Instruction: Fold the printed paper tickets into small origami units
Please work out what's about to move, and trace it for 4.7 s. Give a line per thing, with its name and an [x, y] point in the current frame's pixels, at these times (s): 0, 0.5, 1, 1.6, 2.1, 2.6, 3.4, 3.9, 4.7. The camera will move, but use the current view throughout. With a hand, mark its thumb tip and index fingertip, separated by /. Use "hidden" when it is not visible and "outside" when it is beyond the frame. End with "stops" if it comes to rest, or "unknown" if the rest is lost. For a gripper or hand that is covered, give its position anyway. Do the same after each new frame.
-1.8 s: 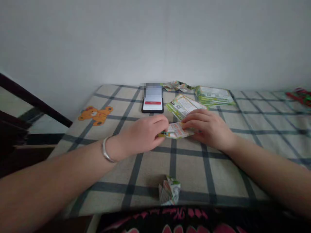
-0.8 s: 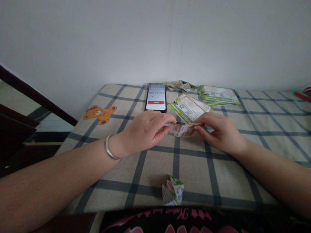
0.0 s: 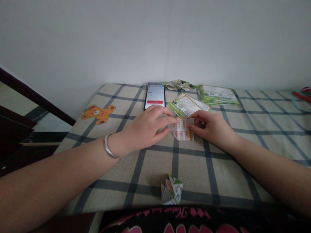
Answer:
left hand: [168, 129]/[176, 123] [170, 141]/[178, 138] [170, 141]/[179, 137] [171, 142]/[179, 140] [170, 142]/[178, 141] [170, 142]/[180, 138] stops
right hand: [188, 126]/[189, 122] [194, 125]/[187, 118] [194, 133]/[189, 133] [192, 135]/[187, 136] [186, 129]/[185, 129] [183, 129]/[184, 129] [186, 136]/[183, 133] [186, 135]/[182, 132] [185, 135]/[181, 132]

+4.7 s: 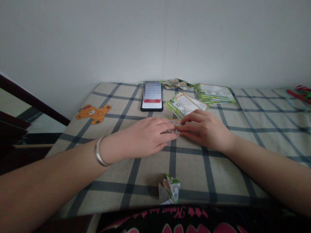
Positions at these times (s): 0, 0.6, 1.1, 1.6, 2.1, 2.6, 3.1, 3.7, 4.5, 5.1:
left hand: [167, 143]/[176, 138] [167, 143]/[175, 139] [167, 143]/[174, 139] [169, 144]/[175, 140] [169, 144]/[175, 139] [169, 145]/[175, 139] [169, 145]/[176, 140] [167, 143]/[175, 139] [168, 142]/[177, 137] [166, 136]/[175, 135]
right hand: [182, 133]/[178, 131] [184, 137]/[179, 137] [185, 140]/[178, 139] [185, 139]/[179, 138] [187, 139]/[179, 137] [188, 133]/[182, 135] [195, 127]/[192, 132] [198, 126]/[195, 130] [186, 132]/[181, 127] [188, 128]/[183, 124]

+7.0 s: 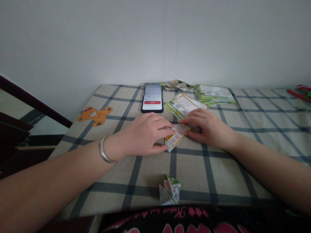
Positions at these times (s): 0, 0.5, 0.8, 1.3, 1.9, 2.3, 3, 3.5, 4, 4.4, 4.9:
left hand: [168, 147]/[175, 133] [166, 140]/[174, 131] [166, 138]/[173, 130] [165, 134]/[171, 133] [170, 143]/[168, 134] [169, 140]/[166, 135] [169, 139]/[166, 135] [171, 140]/[166, 135] [170, 138]/[168, 135] [170, 135]/[166, 135] [171, 137]/[164, 136]
right hand: [185, 133]/[180, 125] [186, 138]/[180, 129] [185, 138]/[181, 135] [183, 138]/[180, 136] [183, 139]/[179, 137] [183, 141]/[179, 137] [183, 141]/[179, 137] [181, 136]/[178, 137] [182, 137]/[178, 137] [181, 140]/[177, 134] [180, 132]/[179, 134]

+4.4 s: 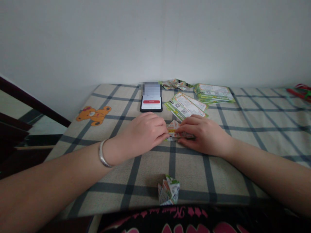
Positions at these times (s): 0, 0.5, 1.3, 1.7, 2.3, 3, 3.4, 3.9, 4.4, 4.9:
left hand: [169, 134]/[165, 134] [170, 136]/[163, 135] [169, 131]/[166, 131] [169, 131]/[166, 131] [169, 131]/[164, 130] [166, 130]/[169, 124] [166, 135]/[178, 131] [167, 134]/[172, 132] [168, 136]/[174, 134] [164, 134]/[168, 135]
right hand: [180, 140]/[176, 134] [179, 132]/[178, 134] [179, 131]/[180, 131] [183, 131]/[186, 133] [187, 129]/[192, 132] [187, 129]/[194, 132] [190, 125]/[197, 129] [185, 136]/[178, 136] [183, 136]/[177, 135] [187, 135]/[182, 136]

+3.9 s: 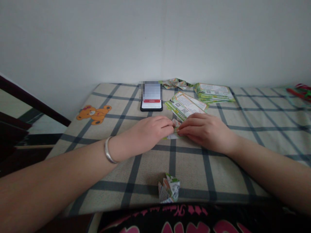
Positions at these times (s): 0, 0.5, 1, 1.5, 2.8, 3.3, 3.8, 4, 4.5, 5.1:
partly folded printed paper ticket: [175, 131] [175, 131] [175, 130] [176, 130] [177, 129] [176, 126] [174, 124] [173, 123] [175, 126] [173, 129]
left hand: [168, 133]/[173, 131] [168, 135]/[175, 133] [164, 133]/[169, 134] [161, 132]/[162, 136] [160, 129]/[163, 132] [165, 133]/[169, 127] [164, 127]/[171, 107] [164, 124]/[170, 106] [164, 122]/[167, 124] [165, 133]/[170, 128]

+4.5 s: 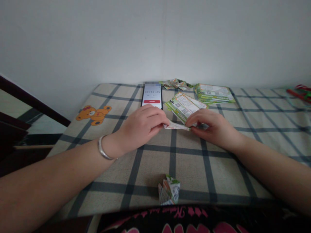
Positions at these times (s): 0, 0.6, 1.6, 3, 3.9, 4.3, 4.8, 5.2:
partly folded printed paper ticket: [176, 126] [173, 130] [174, 140] [176, 130] stops
left hand: [164, 123]/[168, 125] [166, 134]/[170, 129] [165, 134]/[171, 134] [166, 137]/[166, 136] [171, 133]/[167, 132] [170, 132]/[166, 132] [169, 132]/[165, 132] [170, 132]/[168, 128]
right hand: [191, 128]/[188, 129] [188, 136]/[182, 136] [185, 142]/[179, 139] [184, 137]/[187, 138] [181, 133]/[183, 134] [181, 132]/[184, 133] [181, 132]/[182, 132] [181, 133]/[180, 129]

